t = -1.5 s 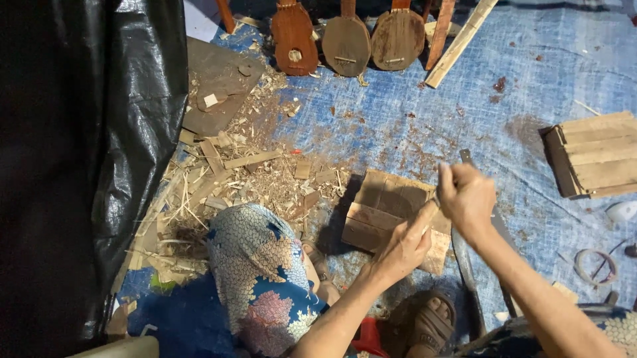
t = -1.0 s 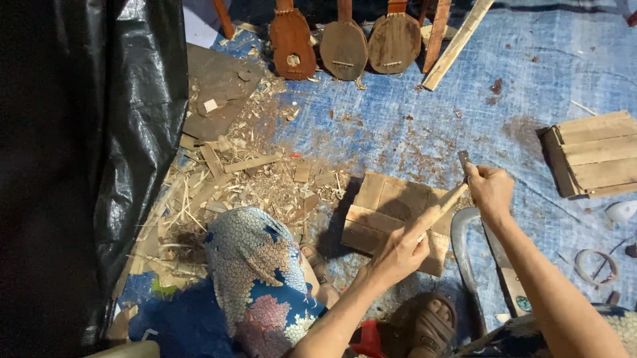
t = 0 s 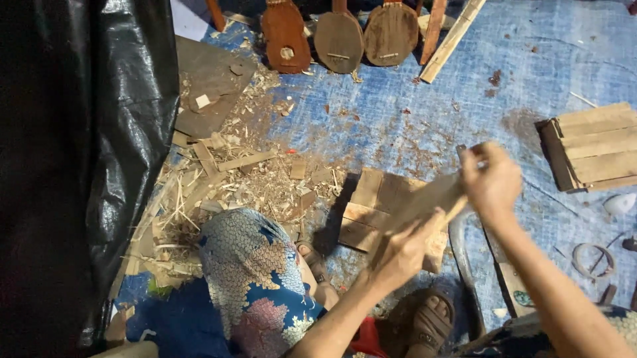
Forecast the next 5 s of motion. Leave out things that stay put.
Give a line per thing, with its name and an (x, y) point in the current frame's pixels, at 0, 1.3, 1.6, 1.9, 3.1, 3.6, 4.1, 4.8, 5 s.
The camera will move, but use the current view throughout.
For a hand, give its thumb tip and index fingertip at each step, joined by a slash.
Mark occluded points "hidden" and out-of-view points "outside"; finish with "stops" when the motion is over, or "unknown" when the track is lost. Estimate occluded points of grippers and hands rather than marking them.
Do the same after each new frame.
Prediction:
small piece of sandpaper: hidden (478, 172) (465, 182) (449, 195) (462, 179) (464, 177) (467, 174) (468, 171) (464, 177)
right hand: (464, 153)/(471, 154) (465, 161)/(468, 163) (458, 167)/(463, 167) (450, 169)/(450, 167) (441, 173)/(455, 162) (457, 171)/(458, 154) (454, 169)/(460, 154) (463, 168)/(471, 150) (453, 169)/(459, 155)

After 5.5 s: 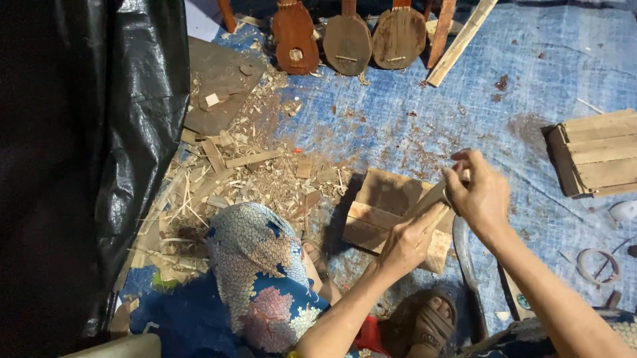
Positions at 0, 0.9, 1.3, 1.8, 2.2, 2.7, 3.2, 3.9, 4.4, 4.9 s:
thin flat wooden piece: (426, 208) (425, 203) (433, 201) (426, 196) (421, 199) (422, 199) (427, 195) (424, 194) (420, 200) (419, 197)
small piece of sandpaper: (462, 177) (446, 190) (465, 185) (464, 174) (449, 169) (470, 160) (490, 173) (470, 172) (434, 182) (432, 182)
left hand: (430, 224)/(443, 203) (429, 218)/(441, 199) (430, 223)/(446, 202) (419, 221)/(427, 190) (415, 220)/(421, 188) (417, 218)/(422, 189) (419, 221)/(424, 191) (420, 217)/(421, 187) (418, 213)/(425, 189) (414, 213)/(421, 188)
right hand: (445, 173)/(454, 159) (457, 152)/(459, 151) (475, 142)/(474, 144) (469, 166)/(470, 156) (443, 196)/(441, 158) (484, 166)/(490, 172) (492, 162)/(505, 165) (470, 170)/(461, 160) (447, 182)/(432, 171) (446, 177)/(431, 162)

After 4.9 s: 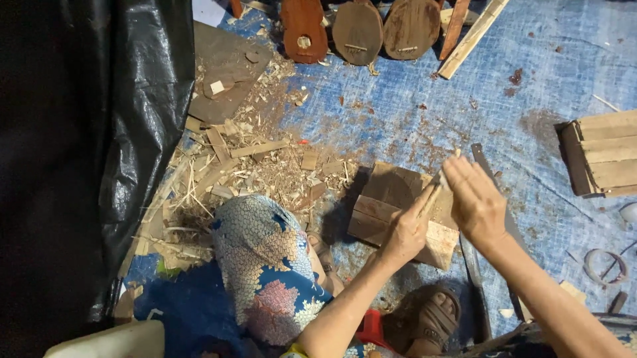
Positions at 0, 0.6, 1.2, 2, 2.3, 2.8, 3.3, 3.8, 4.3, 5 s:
small piece of sandpaper: (443, 181) (446, 178) (450, 176) hidden hidden hidden hidden hidden (452, 172) hidden
right hand: (458, 176)/(443, 160) (473, 167)/(459, 150) (467, 177)/(447, 157) (469, 171)/(455, 153) (470, 171)/(457, 152) (473, 171)/(458, 153) (468, 172)/(451, 157) (467, 175)/(455, 157) (466, 178)/(451, 164) (476, 172)/(461, 156)

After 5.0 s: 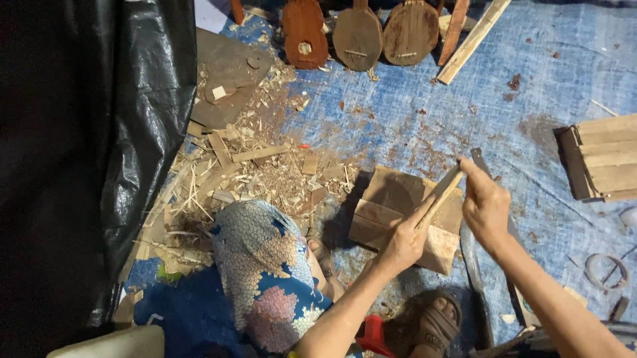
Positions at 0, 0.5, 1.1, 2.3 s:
thin flat wooden piece: (435, 200) (433, 200) (428, 201) (422, 202)
right hand: (475, 175)/(459, 159) (471, 176)/(457, 162) (467, 179)/(449, 164) (462, 188)/(433, 175)

